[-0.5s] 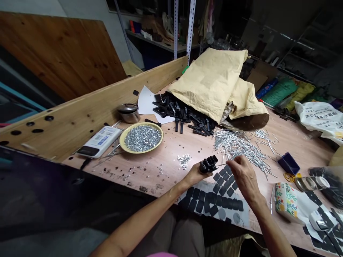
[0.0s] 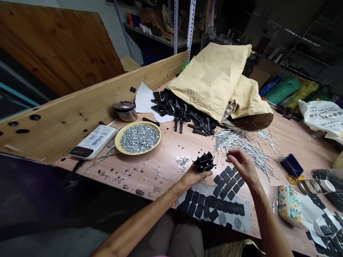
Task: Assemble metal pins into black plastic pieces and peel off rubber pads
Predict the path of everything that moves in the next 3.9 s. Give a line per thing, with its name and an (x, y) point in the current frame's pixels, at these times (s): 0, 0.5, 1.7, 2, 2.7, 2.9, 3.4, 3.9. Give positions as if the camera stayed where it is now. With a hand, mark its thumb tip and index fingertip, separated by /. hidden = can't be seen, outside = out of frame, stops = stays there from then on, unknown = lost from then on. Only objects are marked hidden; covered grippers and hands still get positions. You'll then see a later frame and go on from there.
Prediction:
bunch of black plastic pieces: (204, 162) (205, 162) (208, 162) (205, 157) (205, 156) (205, 156) (207, 159) (214, 162)
thin metal pin: hidden hidden hidden hidden hidden hidden (229, 154) (219, 161)
right hand: (226, 154)/(225, 152) (225, 152)/(227, 146) (228, 155)/(224, 156) (229, 148)/(225, 146) (221, 157)/(218, 143) (232, 149)/(231, 150) (231, 152)/(229, 153) (222, 159)/(221, 161)

